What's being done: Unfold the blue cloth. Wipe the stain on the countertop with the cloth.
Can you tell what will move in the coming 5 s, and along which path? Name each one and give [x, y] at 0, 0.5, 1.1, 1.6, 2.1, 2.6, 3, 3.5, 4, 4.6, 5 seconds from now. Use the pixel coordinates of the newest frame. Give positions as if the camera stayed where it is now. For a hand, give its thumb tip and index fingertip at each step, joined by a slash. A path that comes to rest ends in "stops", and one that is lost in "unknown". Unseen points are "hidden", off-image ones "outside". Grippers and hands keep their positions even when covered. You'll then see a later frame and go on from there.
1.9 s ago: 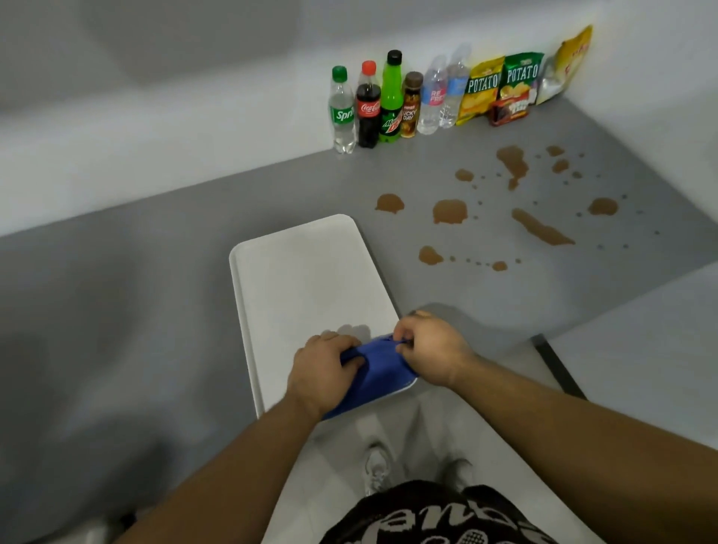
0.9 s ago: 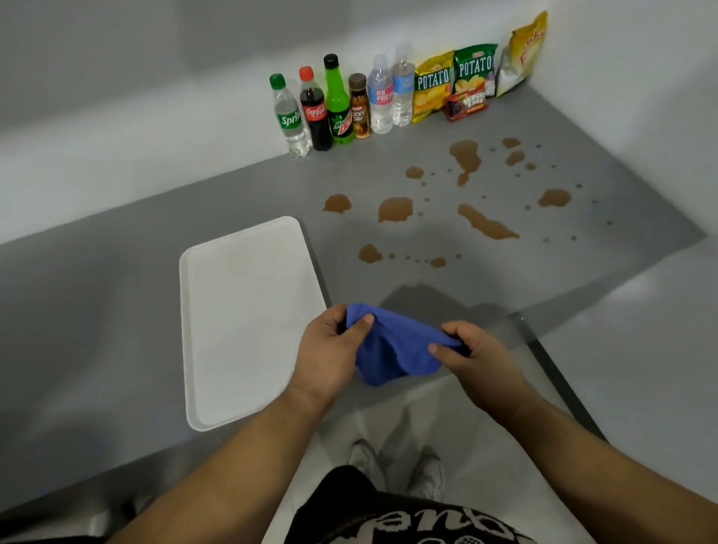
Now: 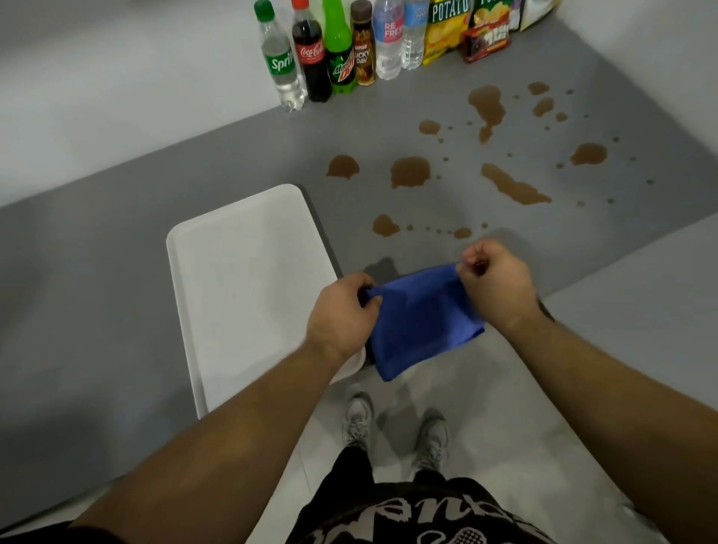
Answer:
blue cloth: [424, 317] [418, 313] [409, 309] [405, 298] [400, 279] [394, 259] [414, 252] [437, 255] [438, 259] [405, 236] [395, 226]
left hand: [374, 295]/[377, 294] [326, 276]/[320, 250] [323, 270]/[311, 243] [323, 272]/[313, 246] [325, 238]/[312, 212] [325, 244]/[314, 220] [324, 245]/[313, 222] [325, 242]/[313, 219] [327, 240]/[313, 217] [319, 221]/[305, 203] [312, 206]/[297, 182]
right hand: [463, 267]/[464, 263] [387, 324]/[386, 287] [374, 310]/[374, 274] [362, 302]/[371, 262] [364, 277]/[371, 241] [358, 256]/[371, 222] [379, 246]/[394, 214] [398, 256]/[411, 217] [404, 261]/[403, 229] [370, 240]/[370, 209] [362, 234]/[363, 201]

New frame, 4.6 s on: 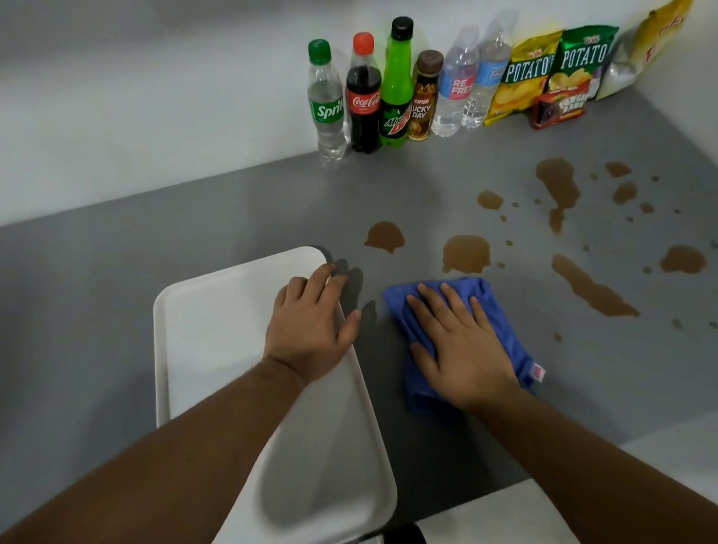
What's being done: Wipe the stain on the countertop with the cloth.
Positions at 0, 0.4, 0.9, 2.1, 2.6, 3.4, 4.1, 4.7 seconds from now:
blue cloth: [460, 342] [450, 330] [441, 310] [411, 245] [410, 226] [405, 234] [395, 210] [389, 258]
left hand: [353, 308]/[336, 278] [345, 284]/[329, 248] [341, 279]/[328, 244] [329, 261]/[320, 236] stops
right hand: [414, 340]/[415, 295] [406, 331]/[409, 285] [404, 308]/[401, 268] [372, 234]/[387, 202] [371, 219]/[384, 186] [371, 236]/[370, 203] [356, 202]/[365, 174] [353, 251]/[360, 218]

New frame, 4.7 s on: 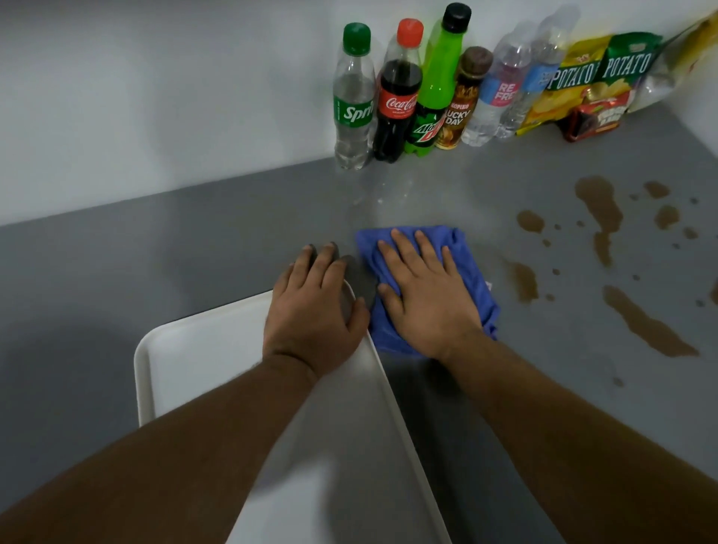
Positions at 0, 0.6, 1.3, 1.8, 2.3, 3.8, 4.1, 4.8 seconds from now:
blue cloth: [426, 290] [474, 383] [583, 463] [613, 490] [638, 483] [608, 397] [627, 370] [573, 344]
left hand: [359, 296]/[340, 262] [365, 307]/[341, 263] [366, 308]/[345, 266] [477, 379]/[465, 337] [502, 381]/[483, 340] [505, 385]/[482, 340] [501, 377]/[484, 338] [455, 283]/[445, 258]
right hand: [384, 282]/[389, 241] [430, 375]/[433, 326] [528, 441]/[540, 384] [554, 474]/[562, 411] [579, 464]/[586, 405] [557, 388]/[553, 334] [576, 348]/[582, 304] [521, 329]/[531, 286]

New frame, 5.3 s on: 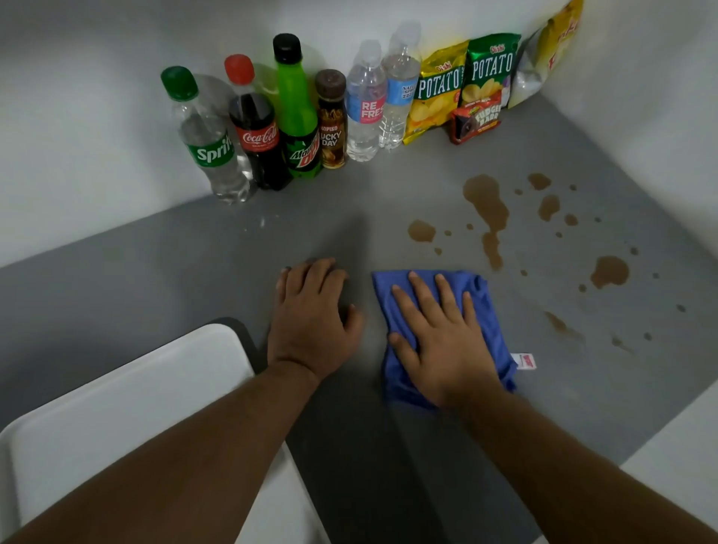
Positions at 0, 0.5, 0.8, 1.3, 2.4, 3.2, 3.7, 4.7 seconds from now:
blue cloth: [443, 338] [440, 319] [469, 315] [462, 299] [452, 262] [427, 247] [420, 234] [453, 296]
left hand: [348, 309]/[338, 282] [342, 307]/[338, 281] [342, 306]/[337, 282] [341, 306]/[336, 282] [349, 291]/[336, 258] [346, 262]/[337, 238] stops
right hand: [396, 330]/[402, 286] [395, 312]/[403, 270] [426, 307]/[427, 266] [422, 291]/[422, 254] [408, 251]/[414, 218] [392, 249]/[383, 215] [384, 235]/[375, 204] [413, 286]/[416, 249]

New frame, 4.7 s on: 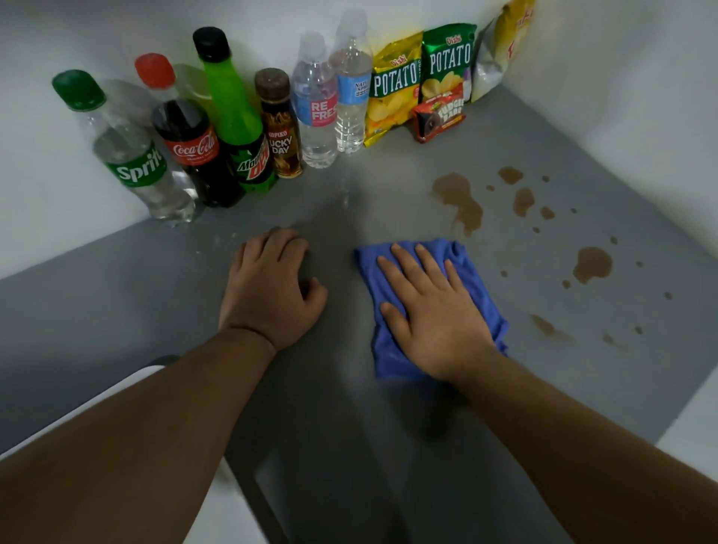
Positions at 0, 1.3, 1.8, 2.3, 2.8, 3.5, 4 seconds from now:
blue cloth: [431, 308] [593, 460] [604, 459] [615, 444] [616, 423] [628, 361] [599, 340]
left hand: [313, 281]/[299, 252] [483, 364]/[454, 340] [482, 380]/[457, 351] [476, 382]/[454, 349] [474, 382]/[452, 345] [478, 385]/[457, 346] [478, 386]/[455, 348]
right hand: [386, 301]/[386, 259] [547, 457]/[537, 391] [563, 467]/[557, 399] [580, 453]/[566, 390] [568, 427]/[553, 363] [573, 355]/[564, 301] [553, 334]/[537, 289]

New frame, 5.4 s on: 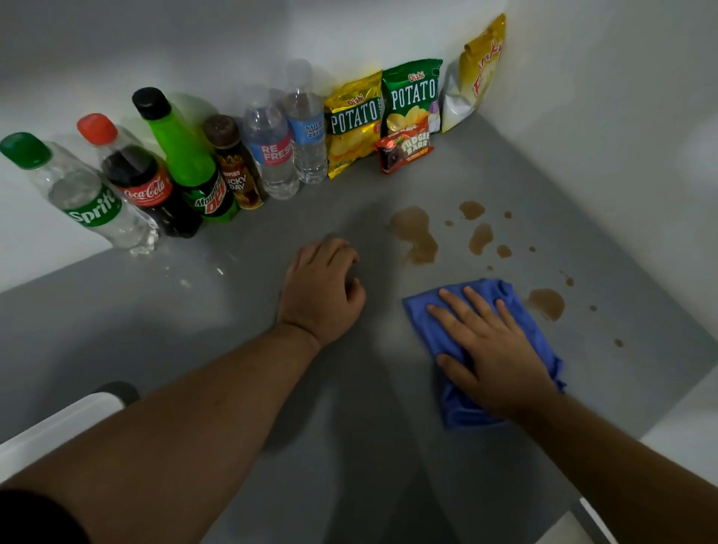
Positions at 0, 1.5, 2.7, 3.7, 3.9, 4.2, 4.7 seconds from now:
blue cloth: [484, 351] [456, 310] [442, 243] [422, 229] [421, 272] [441, 265] [471, 318]
right hand: [440, 355]/[434, 306] [415, 311]/[410, 270] [403, 232]/[407, 201] [383, 222]/[387, 188] [385, 271]/[378, 236] [404, 254]/[406, 219] [428, 304]/[438, 265]

